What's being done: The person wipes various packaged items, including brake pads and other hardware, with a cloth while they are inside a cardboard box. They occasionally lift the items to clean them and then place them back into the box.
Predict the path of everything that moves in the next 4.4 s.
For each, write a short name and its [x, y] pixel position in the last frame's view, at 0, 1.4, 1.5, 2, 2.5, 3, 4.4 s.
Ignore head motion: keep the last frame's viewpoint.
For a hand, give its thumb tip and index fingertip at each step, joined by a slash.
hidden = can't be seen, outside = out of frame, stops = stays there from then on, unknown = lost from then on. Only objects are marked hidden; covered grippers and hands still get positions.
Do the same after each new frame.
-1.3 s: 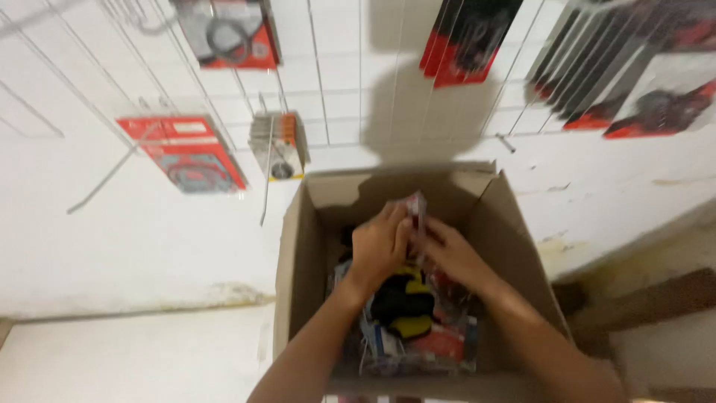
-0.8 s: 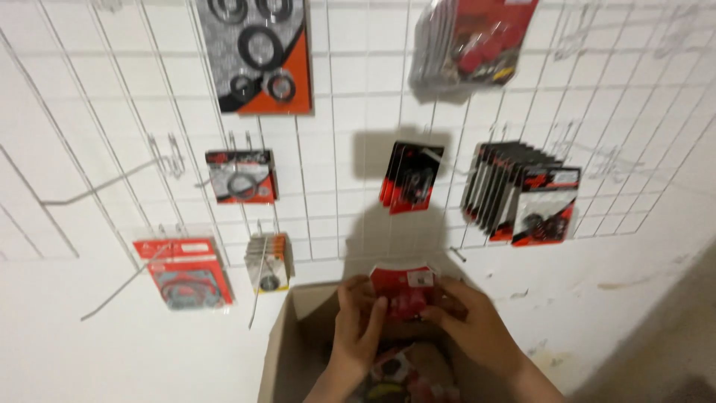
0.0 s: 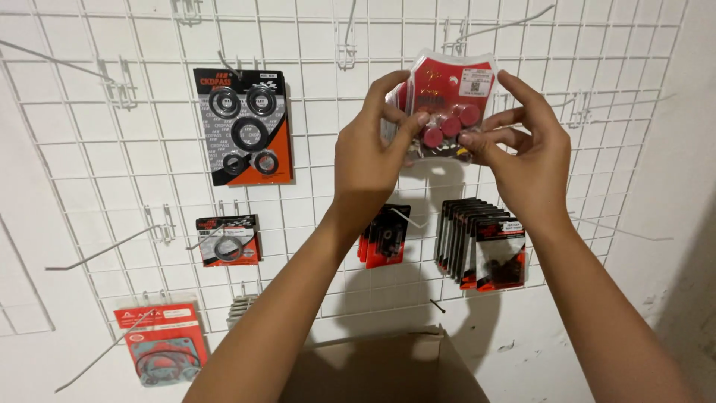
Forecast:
red blister pack of rollers: [450, 109] [438, 115] [436, 118] hidden hidden hidden hidden
grey and yellow cloth: outside outside outside outside outside [389, 320] [343, 345]
red blister pack of rollers: outside outside outside outside outside outside [369, 389]
left hand: [425, 118]/[408, 72] [401, 136]/[386, 86] [363, 166]/[344, 124] [375, 357]/[370, 350] outside outside [356, 348]/[382, 360]
right hand: [466, 139]/[501, 75] [467, 146]/[496, 99] [489, 179]/[511, 140] outside outside [421, 359]/[431, 337] [399, 388]/[380, 387]

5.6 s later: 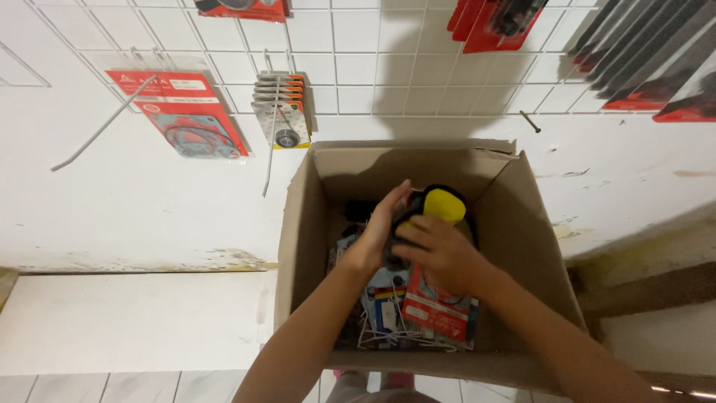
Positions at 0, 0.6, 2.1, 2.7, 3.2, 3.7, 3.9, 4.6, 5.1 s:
grey and yellow cloth: [431, 218] [437, 208] [430, 182] [408, 215] [443, 190] [412, 220] [449, 185] [454, 195] [432, 201]
red blister pack of rollers: [403, 218] hidden [429, 217] [429, 209] [433, 220] [432, 202] [429, 216] [432, 211] [409, 188]
left hand: [402, 180]/[409, 190] [413, 187]/[429, 200] [411, 165]/[439, 186] [394, 178]/[418, 194] [411, 175]/[437, 189] [408, 171]/[423, 183] [413, 173]/[423, 189] [410, 164]/[422, 179] [360, 150]/[415, 164]
right hand: [421, 249]/[391, 245] [433, 237]/[410, 225] [446, 203]/[439, 167] [405, 251]/[399, 222] [438, 190]/[448, 178] [401, 255]/[410, 231] [438, 196]/[456, 194] [448, 191]/[445, 170] [435, 213]/[434, 197]

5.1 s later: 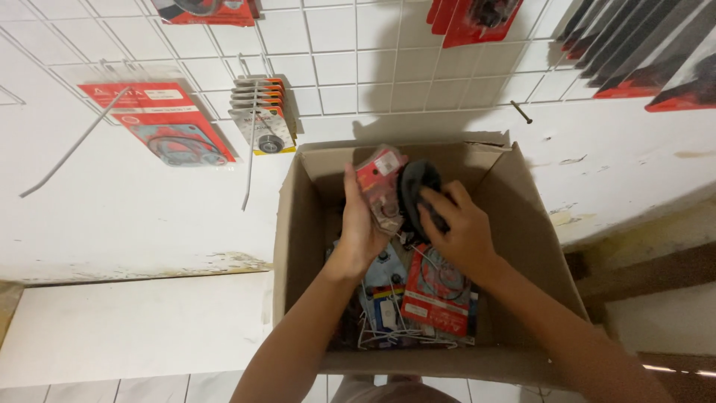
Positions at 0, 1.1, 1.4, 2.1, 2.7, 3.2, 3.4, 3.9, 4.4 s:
grey and yellow cloth: [420, 196] [461, 230] [432, 178] [426, 189] [430, 175] [409, 209] [400, 233] [420, 211] [433, 196]
red blister pack of rollers: [384, 188] [382, 182] [400, 200] [407, 211] [409, 214] [406, 198] [390, 193] [383, 192] [408, 212]
left hand: [342, 148]/[400, 159] [343, 149]/[382, 150] [372, 157]/[418, 169] [386, 164]/[397, 171] [392, 170]/[406, 181] [388, 171]/[413, 191] [356, 167]/[399, 173] [348, 156]/[386, 159] [384, 166]/[425, 176]
right hand: [423, 207]/[422, 191] [454, 220]/[443, 177] [419, 185]/[437, 154] [438, 207]/[421, 169] [446, 196]/[417, 167] [409, 229]/[388, 221] [399, 250]/[377, 253] [411, 225]/[404, 222] [432, 190]/[426, 175]

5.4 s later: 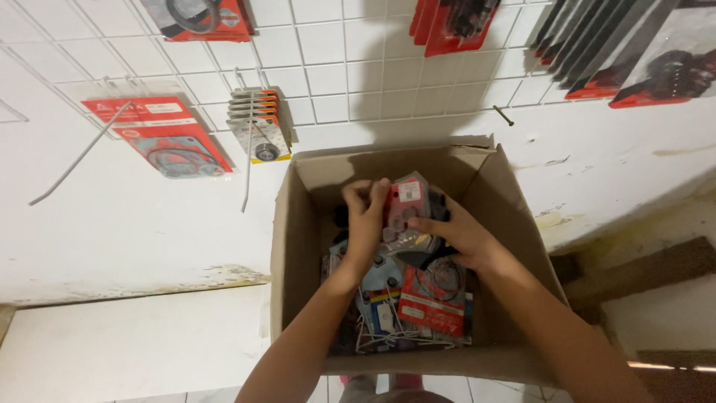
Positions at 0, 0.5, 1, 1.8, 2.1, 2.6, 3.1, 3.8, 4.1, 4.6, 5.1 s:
grey and yellow cloth: [431, 233] [401, 243] [420, 204] [414, 213] [418, 211] [385, 251] [413, 217] [410, 224] [393, 246] [427, 200] [383, 253]
red blister pack of rollers: [406, 210] [396, 210] [398, 231] [388, 221] [383, 219] [386, 210] [388, 225] [388, 229] [399, 217] [397, 230] [403, 218]
left hand: [383, 180]/[372, 182] [358, 179]/[377, 181] [396, 190]/[418, 182] [379, 183]/[396, 197] [374, 177]/[391, 193] [367, 177]/[384, 195] [386, 182]/[405, 200] [390, 183]/[402, 212] [382, 188]/[393, 216] [391, 184]/[406, 212] [388, 184]/[394, 215]
right hand: [405, 225]/[415, 191] [386, 260]/[389, 218] [422, 207]/[419, 181] [412, 229]/[418, 193] [419, 216]/[417, 186] [388, 258]/[379, 236] [419, 215]/[414, 189] [428, 236]/[412, 199] [407, 255]/[392, 230] [428, 192]/[426, 173] [393, 272]/[377, 249]

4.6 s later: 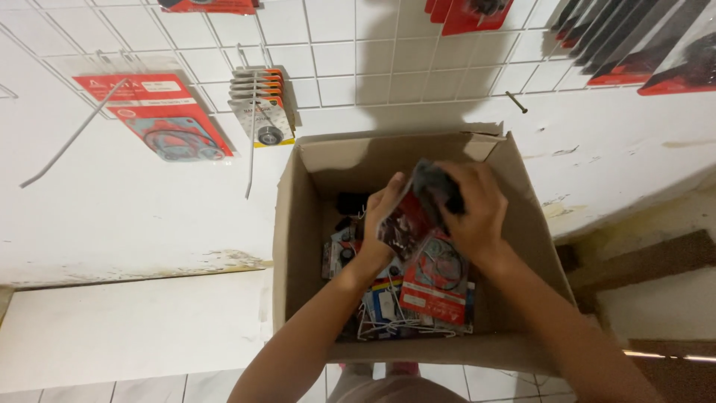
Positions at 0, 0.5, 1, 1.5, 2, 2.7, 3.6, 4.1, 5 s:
grey and yellow cloth: [439, 190] [390, 244] [421, 205] [415, 206] [393, 230] [393, 236] [429, 197] [412, 220] [454, 200]
red blister pack of rollers: [406, 221] [413, 209] [394, 218] [403, 225] [424, 214] [422, 209] [390, 214] [395, 208] [402, 196]
left hand: [402, 172]/[416, 202] [399, 172]/[404, 205] [391, 171]/[403, 202] [416, 206]/[406, 172] [412, 220]/[414, 196] [407, 177]/[420, 206] [387, 174]/[405, 179] [411, 178]/[423, 201] [389, 168]/[397, 188]
right hand: [440, 182]/[438, 162] [400, 263]/[384, 239] [421, 214]/[425, 184] [415, 220]/[412, 187] [399, 244]/[376, 241] [399, 255]/[377, 249] [436, 214]/[425, 187] [412, 267]/[391, 238] [472, 197]/[471, 182]

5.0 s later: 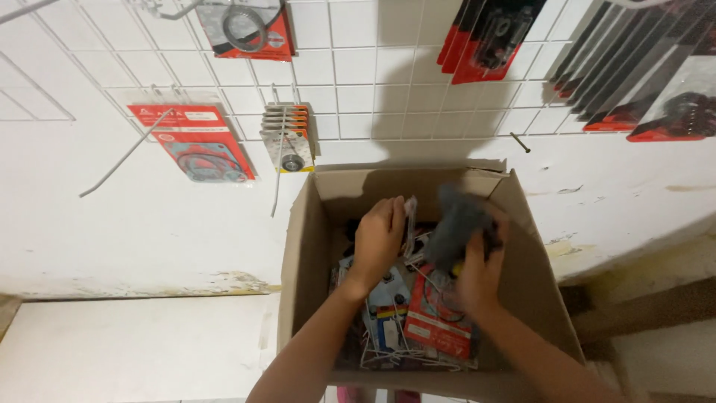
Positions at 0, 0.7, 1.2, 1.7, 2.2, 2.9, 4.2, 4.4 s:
grey and yellow cloth: [459, 229] [464, 217] [441, 215] [449, 224] [409, 253] [410, 266] [446, 230] [440, 245]
red blister pack of rollers: [409, 224] [425, 235] [423, 249] [429, 253] [416, 226] [418, 230] [407, 221] [406, 222]
left hand: [398, 197]/[404, 216] [410, 193]/[405, 188] [412, 209]/[421, 196] [421, 208]/[442, 194] [401, 197]/[416, 209] [407, 199]/[426, 212] [382, 174]/[419, 191] [376, 175]/[409, 192]
right hand: [476, 227]/[475, 213] [455, 224]/[461, 215] [445, 237]/[439, 210] [441, 248]/[440, 230] [415, 303]/[400, 265] [412, 321]/[399, 280] [450, 281]/[440, 247] [426, 300]/[432, 260]

